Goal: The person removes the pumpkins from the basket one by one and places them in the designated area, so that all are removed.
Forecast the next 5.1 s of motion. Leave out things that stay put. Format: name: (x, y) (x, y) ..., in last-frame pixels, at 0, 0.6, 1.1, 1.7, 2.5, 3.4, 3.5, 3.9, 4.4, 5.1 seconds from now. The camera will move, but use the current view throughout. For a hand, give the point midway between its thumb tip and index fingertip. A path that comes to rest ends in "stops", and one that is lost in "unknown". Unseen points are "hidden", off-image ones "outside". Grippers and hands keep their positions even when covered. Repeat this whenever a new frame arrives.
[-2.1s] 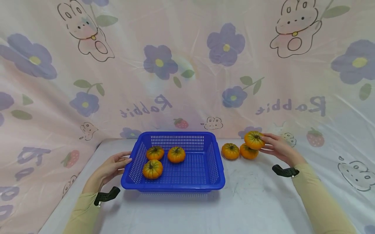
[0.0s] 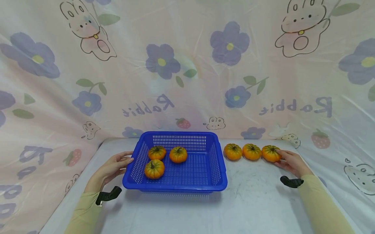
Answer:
right hand: (283, 152) (283, 153) (286, 153) (288, 143) (259, 128) (222, 129) (219, 128) (208, 130) (195, 139) (187, 142)

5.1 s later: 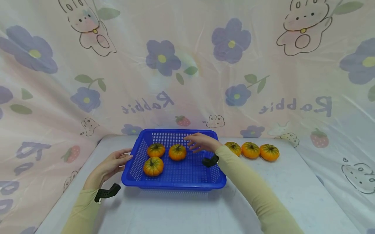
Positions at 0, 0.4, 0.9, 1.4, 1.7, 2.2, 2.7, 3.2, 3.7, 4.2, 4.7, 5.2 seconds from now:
small orange pumpkin: (178, 152) (178, 152) (178, 152) (177, 153) (177, 153) (177, 153) (177, 155) (177, 154) (181, 147) (194, 145) (211, 143) (235, 147)
right hand: (186, 140) (183, 142) (182, 142) (181, 144) (180, 146) (181, 147) (179, 149) (179, 147) (184, 141) (197, 138) (214, 136) (240, 139)

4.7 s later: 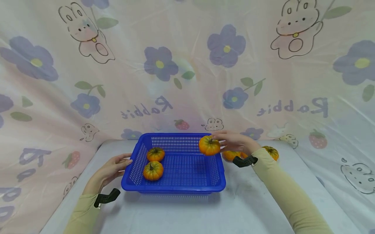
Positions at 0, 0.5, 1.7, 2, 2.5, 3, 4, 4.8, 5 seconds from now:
small orange pumpkin: (209, 146) (233, 149) (236, 170) stops
right hand: (212, 138) (238, 141) (241, 162) (241, 164) (242, 166) (241, 165) (247, 155) (222, 142) (211, 141)

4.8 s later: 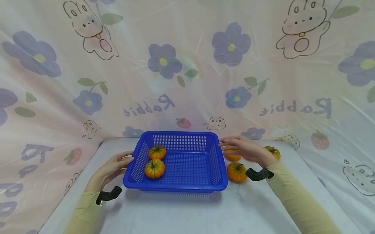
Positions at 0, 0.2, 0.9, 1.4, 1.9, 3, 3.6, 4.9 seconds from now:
small yellow-orange pumpkin: (155, 169) (155, 169) (155, 169) (155, 169) (155, 169) (155, 169) (154, 170) (151, 177)
right hand: (225, 141) (214, 140) (183, 149) (173, 155) (167, 158) (163, 158) (158, 161) (154, 171)

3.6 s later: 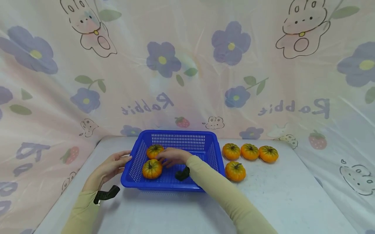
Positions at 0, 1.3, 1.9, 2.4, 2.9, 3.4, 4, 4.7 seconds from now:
small yellow-orange pumpkin: (152, 170) (149, 176) (150, 176) (151, 175) (151, 171) (153, 161) (163, 152) (184, 147)
right hand: (156, 161) (152, 170) (153, 171) (153, 172) (154, 167) (156, 156) (167, 147) (189, 142)

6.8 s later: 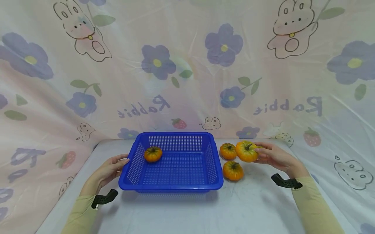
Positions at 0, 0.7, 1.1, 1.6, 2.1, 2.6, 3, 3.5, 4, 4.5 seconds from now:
small yellow-orange pumpkin: (247, 151) (255, 163) (256, 167) (255, 170) stops
right hand: (255, 148) (265, 159) (266, 163) (265, 166) (263, 167) (263, 167) (263, 167) (265, 167) (270, 157) (264, 149)

